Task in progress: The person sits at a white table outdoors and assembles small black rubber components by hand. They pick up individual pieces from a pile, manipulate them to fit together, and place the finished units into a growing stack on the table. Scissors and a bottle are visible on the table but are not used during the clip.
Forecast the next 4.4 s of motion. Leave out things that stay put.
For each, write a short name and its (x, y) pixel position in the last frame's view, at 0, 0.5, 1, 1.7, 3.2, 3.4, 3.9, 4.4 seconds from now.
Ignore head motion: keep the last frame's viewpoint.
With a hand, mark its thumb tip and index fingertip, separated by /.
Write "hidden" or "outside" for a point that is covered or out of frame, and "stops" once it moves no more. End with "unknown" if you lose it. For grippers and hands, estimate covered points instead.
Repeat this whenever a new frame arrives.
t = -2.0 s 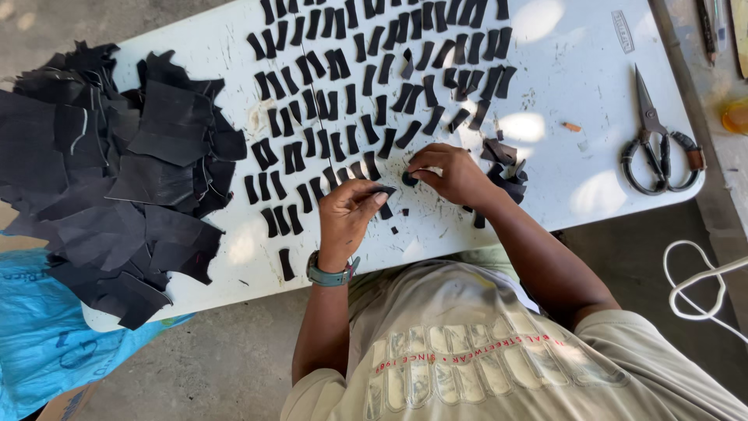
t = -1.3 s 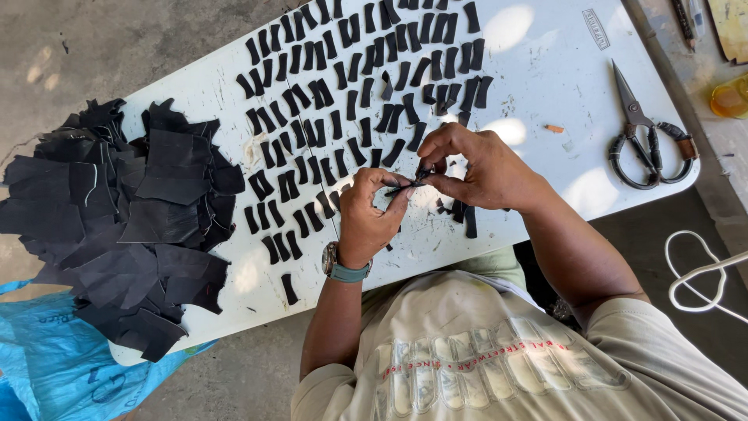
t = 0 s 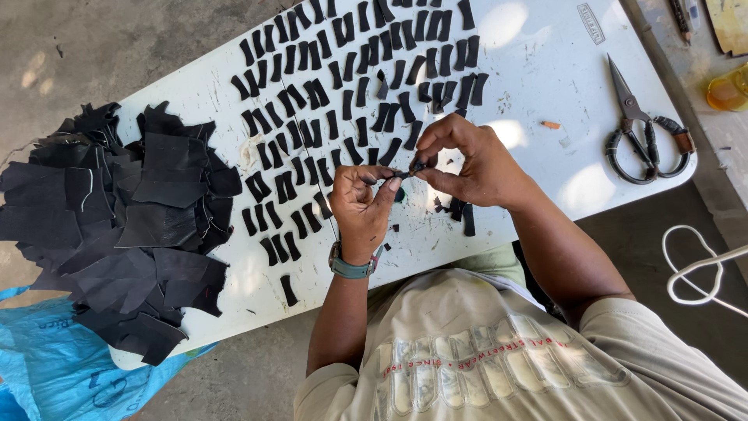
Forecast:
black rubber strip with flared ends: (395, 175) (396, 168) (393, 168) (404, 183) (400, 183) (390, 185) (358, 189) (379, 179)
small black dauber wad: (417, 167) (417, 176) (418, 185) (410, 146) (409, 173) (405, 154) (397, 195) (409, 173)
left hand: (395, 180)/(373, 178) (390, 184)/(381, 155) (388, 182)/(378, 154) (401, 196)/(390, 169) (397, 197)/(385, 171) (389, 200)/(376, 170) (358, 195)/(348, 186) (378, 188)/(362, 165)
right hand: (423, 178)/(428, 145) (427, 185)/(425, 177) (424, 196)/(435, 170) (412, 155)/(429, 129) (409, 181)/(427, 158) (409, 161)/(412, 148) (400, 195)/(396, 190) (419, 174)/(415, 167)

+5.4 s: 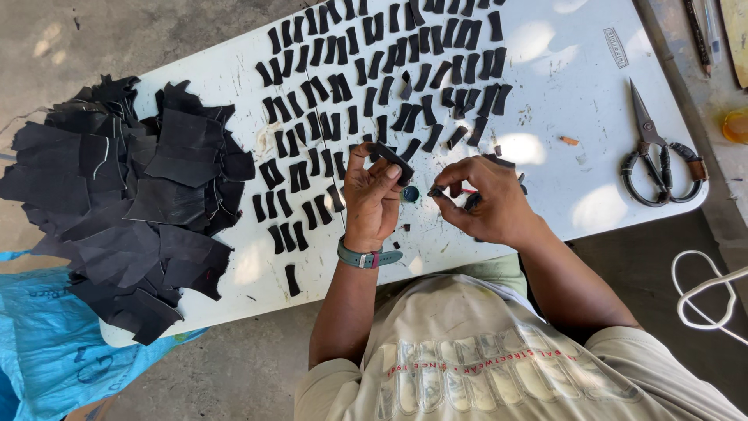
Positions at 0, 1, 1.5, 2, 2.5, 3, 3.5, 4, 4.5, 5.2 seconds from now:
black rubber strip with flared ends: (392, 161) (357, 172) (397, 181) (421, 177) (436, 169) (434, 169) (427, 168) (420, 168) (412, 163) (420, 171)
small black dauber wad: (435, 192) (447, 193) (453, 194) (456, 178) (470, 149) (461, 157) (457, 160) (458, 157) (437, 170) (433, 163)
left hand: (393, 170)/(377, 147) (360, 179)/(342, 162) (400, 190)/(387, 161) (426, 184)/(408, 155) (443, 175)/(440, 165) (442, 174)/(438, 165) (432, 173)/(426, 165) (424, 175)/(419, 166) (405, 173)/(399, 150) (415, 187)/(406, 155)
right hand: (435, 200)/(443, 181) (410, 384)/(405, 378) (455, 201)/(464, 179) (461, 181)/(467, 156) (471, 161)/(478, 141) (463, 167)/(476, 136) (460, 171)/(476, 142) (459, 168)/(463, 139) (445, 176)/(446, 167) (433, 174)/(455, 150)

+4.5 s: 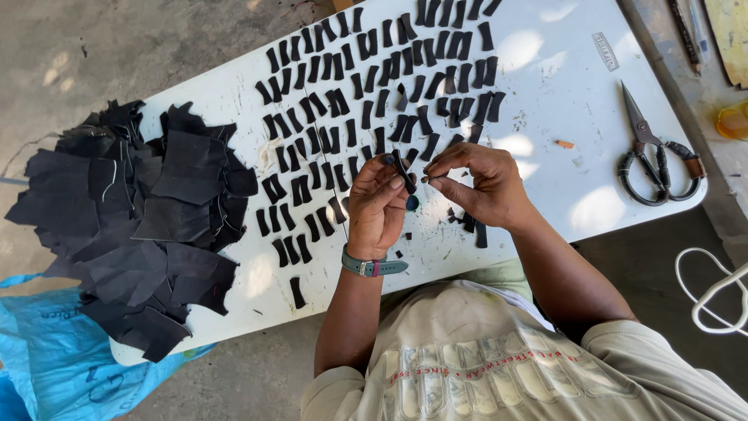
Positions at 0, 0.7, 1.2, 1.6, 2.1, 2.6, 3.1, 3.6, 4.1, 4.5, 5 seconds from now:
black rubber strip with flared ends: (403, 172) (411, 179) (404, 185) (371, 181) (382, 180) (410, 179) (416, 181) (410, 178) (406, 183) (400, 173) (408, 184)
small black dauber wad: (427, 178) (422, 171) (418, 160) (405, 204) (414, 185) (437, 197) (431, 183) (444, 162) (432, 169) (431, 193) (422, 183)
left hand: (398, 182)/(390, 160) (407, 194)/(397, 165) (397, 195)/(386, 168) (374, 198)/(363, 174) (380, 189)/(368, 166) (403, 190)/(395, 159) (409, 195)/(399, 165) (410, 192)/(410, 181) (405, 193)/(408, 184) (396, 188)/(385, 161) (403, 199)/(391, 172)
right hand: (435, 182)/(435, 174) (423, 181)/(442, 158) (419, 171)/(424, 152) (410, 203)/(405, 198) (421, 188)/(416, 179) (443, 207)/(447, 193) (433, 193)/(454, 173) (445, 172)/(471, 142) (436, 180)/(446, 146) (435, 202)/(443, 186) (423, 191)/(445, 169)

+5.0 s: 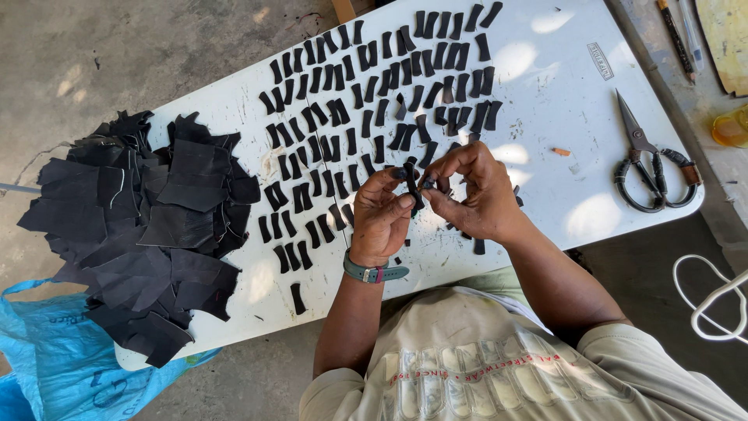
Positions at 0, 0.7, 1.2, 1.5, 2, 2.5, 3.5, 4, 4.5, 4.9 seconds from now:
black rubber strip with flared ends: (413, 186) (405, 167) (407, 165) (409, 164) (424, 123) (477, 15) outside (507, 8) stops
small black dauber wad: (427, 185) (434, 174) (431, 165) (433, 171) (509, 143) (522, 118) (539, 110) (539, 126) (533, 164) (529, 166)
left hand: (408, 201)/(397, 174) (399, 175)/(397, 171) (404, 175)/(400, 174) (405, 174)/(400, 174) (422, 126)/(413, 115) (487, 39)/(480, 10) outside (478, 138)/(480, 123) (479, 179)/(493, 167) (483, 206)/(493, 198)
right hand: (428, 193)/(449, 171) (437, 185)/(451, 169) (432, 175)/(456, 153) (430, 180)/(452, 161) (509, 149)/(528, 134) (523, 122)/(540, 108) (539, 115)/(553, 105) (539, 130)/(555, 119) (532, 168)/(545, 159) (528, 169)/(541, 160)

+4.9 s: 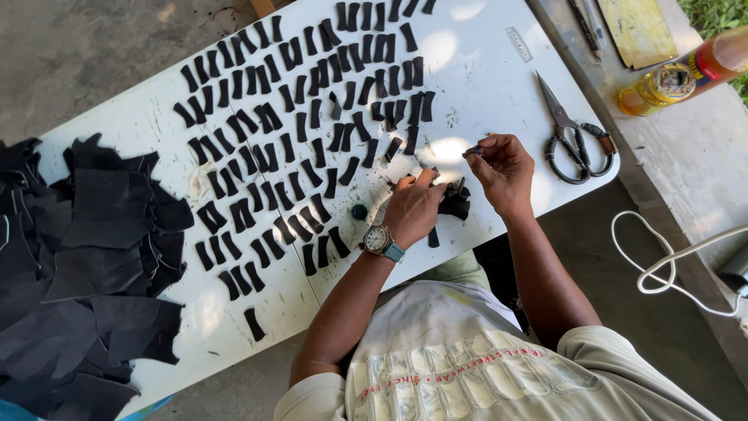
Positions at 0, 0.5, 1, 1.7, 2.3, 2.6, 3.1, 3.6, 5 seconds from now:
small black dauber wad: (472, 152) (435, 152) (391, 175) (357, 213) (384, 198) (389, 190) (400, 182) (383, 172) (371, 177)
black rubber strip with flared ends: hidden (406, 191) (410, 242) (372, 275) (366, 213) (372, 204) (371, 196) (370, 186) (346, 202)
left hand: (435, 196)/(443, 187) (405, 191)/(405, 184) (418, 247)/(415, 236) (375, 282)/(374, 273) (369, 215)/(352, 211) (378, 206)/(365, 203) (368, 201)/(352, 199) (365, 200)/(354, 173) (342, 212)/(330, 181)
right hand: (471, 154)/(482, 145) (437, 156)/(438, 149) (392, 180)/(389, 172) (359, 211)/(355, 207) (394, 205)/(394, 177) (400, 198)/(401, 171) (409, 193)/(413, 163) (384, 184)/(401, 153) (375, 185)/(373, 171)

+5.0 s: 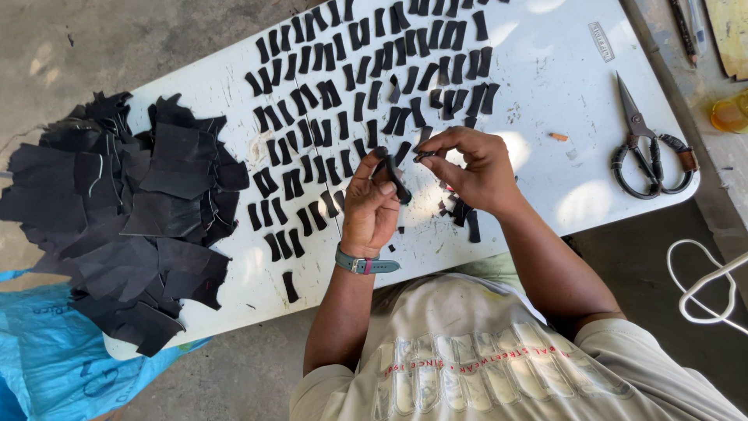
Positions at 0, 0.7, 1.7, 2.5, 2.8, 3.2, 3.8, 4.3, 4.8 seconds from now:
small black dauber wad: (423, 156) (404, 193) (421, 175) (414, 174) (418, 166) (415, 170) (419, 166) (431, 176) (426, 187)
black rubber strip with flared ends: (395, 178) (363, 179) (385, 162) (389, 164) (392, 168) (390, 163) (396, 172) (402, 164) (407, 167)
left hand: (389, 186)/(383, 155) (361, 186)/(354, 173) (381, 168)/(379, 150) (388, 167)/(379, 142) (391, 174)/(384, 147) (388, 169)/(380, 142) (403, 181)/(382, 157) (395, 173)/(387, 148) (396, 177)/(393, 147)
right hand: (425, 164)/(426, 150) (406, 193)/(402, 188) (425, 184)/(424, 169) (415, 183)/(434, 165) (417, 176)/(440, 153) (415, 179)/(438, 157) (420, 179)/(430, 157) (439, 183)/(441, 173) (430, 197)/(448, 174)

